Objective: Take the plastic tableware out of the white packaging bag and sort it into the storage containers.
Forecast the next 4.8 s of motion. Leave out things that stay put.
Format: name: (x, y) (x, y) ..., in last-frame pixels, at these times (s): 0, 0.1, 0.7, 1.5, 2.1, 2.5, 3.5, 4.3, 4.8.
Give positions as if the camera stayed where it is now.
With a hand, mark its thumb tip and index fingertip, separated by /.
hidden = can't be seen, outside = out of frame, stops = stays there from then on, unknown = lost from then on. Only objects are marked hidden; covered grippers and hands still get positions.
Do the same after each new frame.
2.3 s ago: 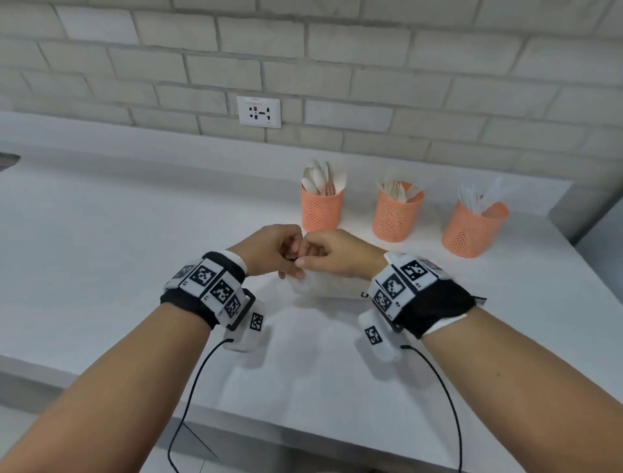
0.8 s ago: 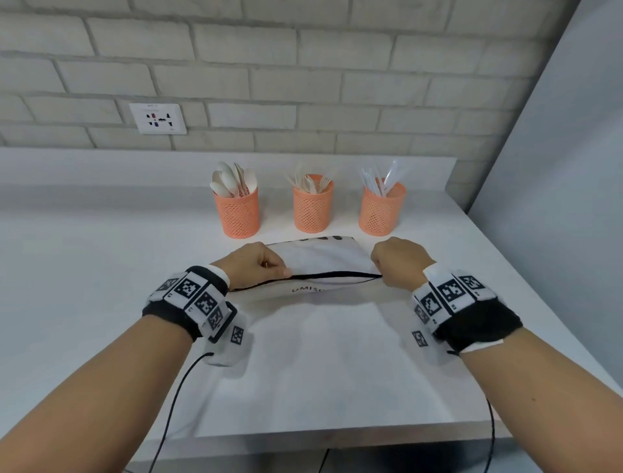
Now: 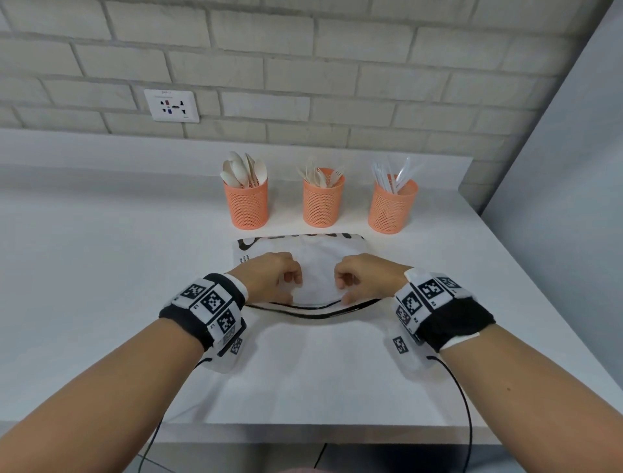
white zip bag with black trim: (311, 273) (313, 275) (311, 267) (298, 264) (298, 268) (298, 277) (320, 287) stops
bunch of white plastic cutlery: hidden hidden (280, 261) (286, 261) (280, 233) (312, 189) (313, 193) (281, 183) (277, 189)
left hand: (295, 298)/(299, 283) (298, 295)/(297, 279) (254, 233)/(269, 243) (247, 237)/(279, 207) (244, 230)/(256, 213) (304, 249)/(306, 251) (330, 186)/(333, 195) (298, 175)/(294, 173) (299, 184)/(295, 182)
right hand: (342, 301)/(344, 290) (348, 287)/(347, 289) (305, 262)/(291, 258) (311, 275)/(293, 248) (294, 263)/(287, 239) (293, 218)/(289, 202) (300, 213)/(297, 208) (281, 200)/(287, 194) (292, 206)/(293, 206)

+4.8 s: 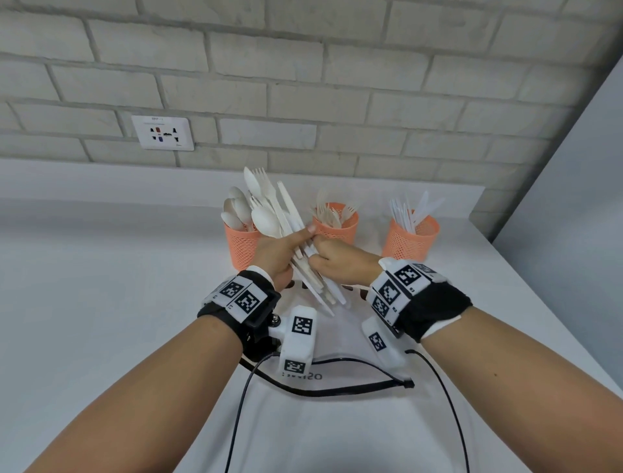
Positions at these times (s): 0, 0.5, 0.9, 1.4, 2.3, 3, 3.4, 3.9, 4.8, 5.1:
bunch of white plastic cutlery: (289, 236) (286, 235) (282, 233) (289, 237) (290, 229) (342, 236) (336, 233) (318, 228) (331, 234) (326, 230)
few white plastic knives: hidden (302, 228) (309, 223) (323, 240) (352, 269) (455, 167) (410, 218) hidden hidden hidden
left hand: (314, 231)/(309, 227) (311, 234)/(309, 224) (310, 234)/(308, 226) (315, 238)/(321, 231) (314, 226)/(314, 220) (365, 241)/(363, 227) (363, 230)/(355, 220) (342, 223)/(338, 222) (349, 229)/(351, 233) (346, 230)/(344, 235)
right hand: (308, 256)/(306, 252) (305, 240)/(299, 239) (313, 245)/(301, 232) (317, 236)/(306, 231) (333, 270)/(328, 275) (451, 159)/(445, 158) (413, 199)/(409, 206) (346, 220)/(350, 223) (355, 262)/(347, 253) (366, 264)/(363, 259)

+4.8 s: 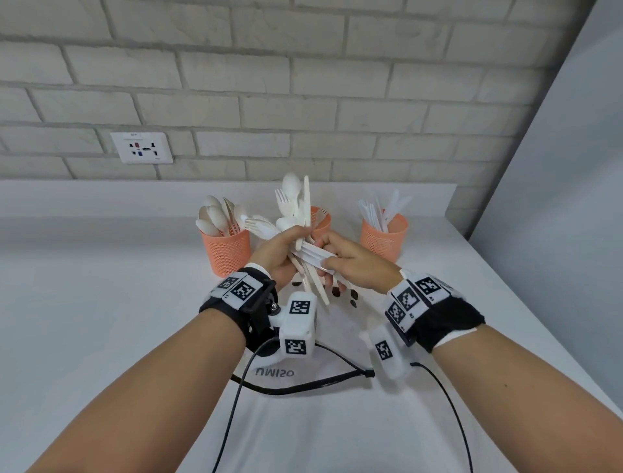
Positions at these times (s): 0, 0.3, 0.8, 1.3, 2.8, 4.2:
bunch of white plastic cutlery: (297, 234) (293, 231) (284, 230) (270, 230) (286, 220) (308, 218)
white plastic knife: (316, 255) (320, 256) (327, 253) (340, 245) (397, 181) hidden
left hand: (314, 229)/(316, 233) (312, 230)/(310, 235) (303, 229)/(303, 233) (294, 224)/(280, 227) (304, 217)/(282, 211) (327, 223)/(329, 212)
right hand: (320, 260)/(312, 251) (330, 260)/(328, 257) (353, 259)/(344, 247) (346, 255)/(364, 272) (385, 181)/(381, 189) (319, 188)/(310, 202)

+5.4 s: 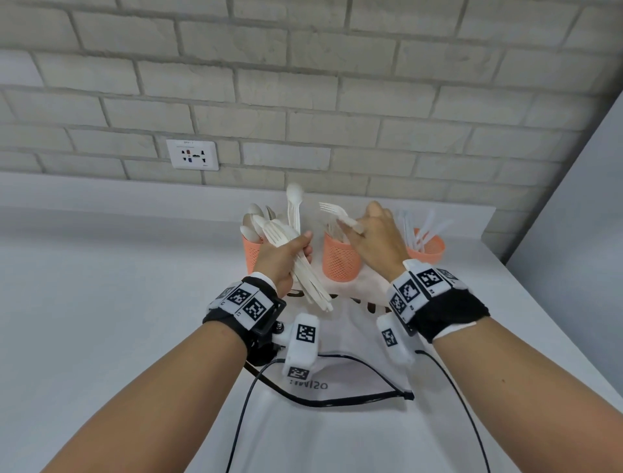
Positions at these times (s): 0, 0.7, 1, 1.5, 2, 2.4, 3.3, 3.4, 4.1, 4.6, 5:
bunch of white plastic cutlery: (294, 252) (291, 241) (293, 241) (288, 241) (287, 245) (307, 242) (295, 233) (297, 232) (292, 227) (295, 222) (301, 221)
bunch of white plastic forks: (345, 217) (316, 240) (325, 231) (308, 253) (339, 225) (353, 205) (388, 182) (382, 187) (343, 229) stops
left hand: (310, 235)/(301, 233) (304, 225)/(307, 216) (305, 220)/(318, 219) (305, 225)/(309, 230) (303, 224)/(297, 231) (319, 231)/(331, 236) (315, 223)/(313, 219) (317, 226)/(313, 219) (318, 229)/(304, 225) (325, 239)/(302, 219) (324, 238)/(304, 217)
right hand: (338, 221)/(352, 239) (300, 252)/(303, 256) (304, 247)/(304, 247) (302, 264)/(308, 264) (330, 239)/(333, 245) (326, 212)/(323, 211) (376, 172)/(373, 177) (367, 177)/(370, 177) (333, 191)/(337, 179) (306, 206)/(301, 201) (304, 221)/(305, 196)

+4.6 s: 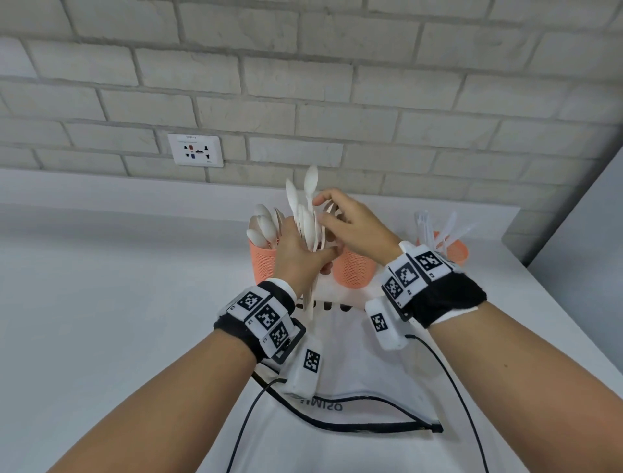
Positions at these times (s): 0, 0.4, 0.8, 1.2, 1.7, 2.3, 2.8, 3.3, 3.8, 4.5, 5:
white zip bag with black trim: (343, 366) (343, 366) (343, 366) (343, 366) (343, 366) (343, 366) (327, 365) (343, 341) (331, 355) (327, 358) (332, 358)
bunch of white plastic cutlery: (308, 229) (314, 229) (322, 212) (324, 173) (282, 215) (274, 226) hidden hidden hidden hidden hidden
bunch of white plastic cutlery: hidden hidden hidden hidden hidden hidden hidden hidden hidden (313, 341) (332, 321)
left hand: (340, 247)/(314, 224) (338, 246)/(317, 221) (326, 237)/(322, 213) (248, 193)/(244, 196) (284, 251)/(256, 197) (292, 235)/(267, 192) (297, 345)/(297, 344) (306, 301)/(301, 307) (314, 303)/(292, 308) (309, 313)/(300, 304) (290, 304)/(306, 286)
right hand: (319, 211)/(313, 205) (317, 227)/(318, 199) (299, 213)/(294, 216) (314, 160)/(312, 165) (267, 209)/(286, 201) (279, 203)/(279, 191) (309, 356)/(316, 351) (361, 363)/(333, 309) (334, 375)/(319, 312) (341, 366)/(316, 329) (322, 349)/(313, 335)

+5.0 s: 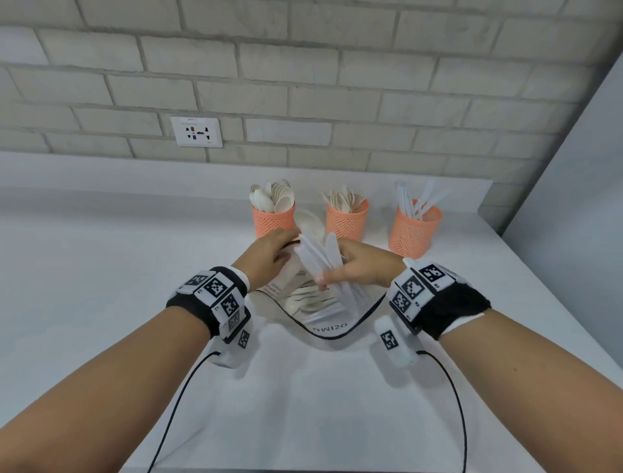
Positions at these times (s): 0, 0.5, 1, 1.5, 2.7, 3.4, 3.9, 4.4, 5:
bunch of white plastic cutlery: (321, 258) (356, 240) (363, 239) (347, 203) (314, 185) (312, 191) (316, 189) (317, 186) (311, 186)
few white plastic knives: hidden hidden hidden hidden (340, 184) (334, 183) (337, 193) (353, 182) (340, 184)
left hand: (286, 253)/(299, 240) (320, 307)/(315, 322) (313, 308)/(305, 296) (366, 211)/(373, 209) (315, 164)/(339, 182) (326, 186)/(333, 189) (329, 194)/(336, 193) (330, 192)/(333, 188) (326, 175)/(327, 181)
right hand: (313, 282)/(306, 269) (333, 236)/(334, 231) (344, 229)/(343, 224) (329, 192)/(328, 199) (323, 185)/(321, 179) (326, 193)/(315, 177) (331, 195)/(329, 192) (340, 172)/(338, 180) (321, 181)/(323, 186)

